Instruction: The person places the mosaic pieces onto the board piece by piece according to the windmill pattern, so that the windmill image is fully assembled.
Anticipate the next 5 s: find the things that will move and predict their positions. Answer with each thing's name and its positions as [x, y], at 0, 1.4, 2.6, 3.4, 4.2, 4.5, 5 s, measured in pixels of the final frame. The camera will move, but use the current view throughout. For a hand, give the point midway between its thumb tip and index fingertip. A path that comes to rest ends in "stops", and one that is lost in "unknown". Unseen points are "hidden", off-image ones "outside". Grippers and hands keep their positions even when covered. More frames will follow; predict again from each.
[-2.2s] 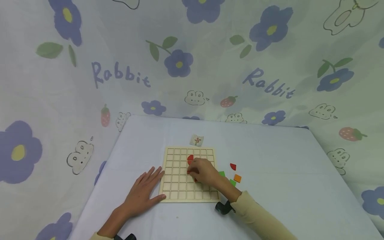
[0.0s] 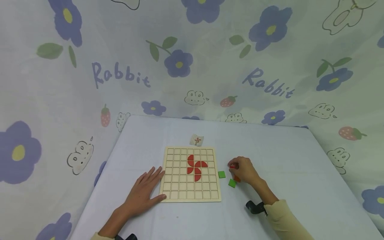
red quarter-circle piece: [233, 165] [193, 161] hidden [184, 170] stops
right hand: [227, 170] [187, 167] [178, 173] [184, 170] [218, 178] [220, 179] [213, 170]

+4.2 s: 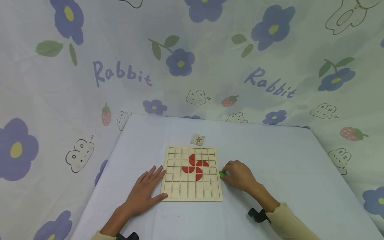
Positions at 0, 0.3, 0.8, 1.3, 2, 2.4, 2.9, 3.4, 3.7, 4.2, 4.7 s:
green square tile: [223, 174] [222, 174] [219, 168] [198, 172] [189, 178] [191, 177] stops
orange square tile: [239, 177] [239, 177] [239, 177] [239, 177] [239, 177] [239, 177] [239, 177] [238, 177] [238, 177] [242, 176] [233, 172]
right hand: [219, 178] [221, 179] [215, 170] [194, 174] [184, 182] [187, 182] [192, 182] [220, 178] [232, 180] [237, 181] [228, 176]

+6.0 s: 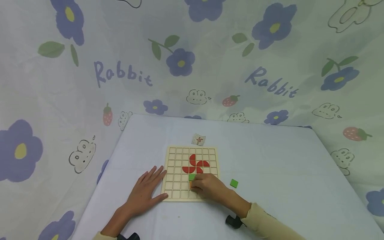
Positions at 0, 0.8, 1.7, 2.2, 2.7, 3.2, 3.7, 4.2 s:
green square tile: [234, 183] [234, 183] [234, 183] [236, 184] [231, 185] [209, 188] [193, 195] [192, 195]
right hand: [188, 193] [194, 193] [225, 187] [230, 190] [225, 189] [204, 193] [186, 201] [185, 201]

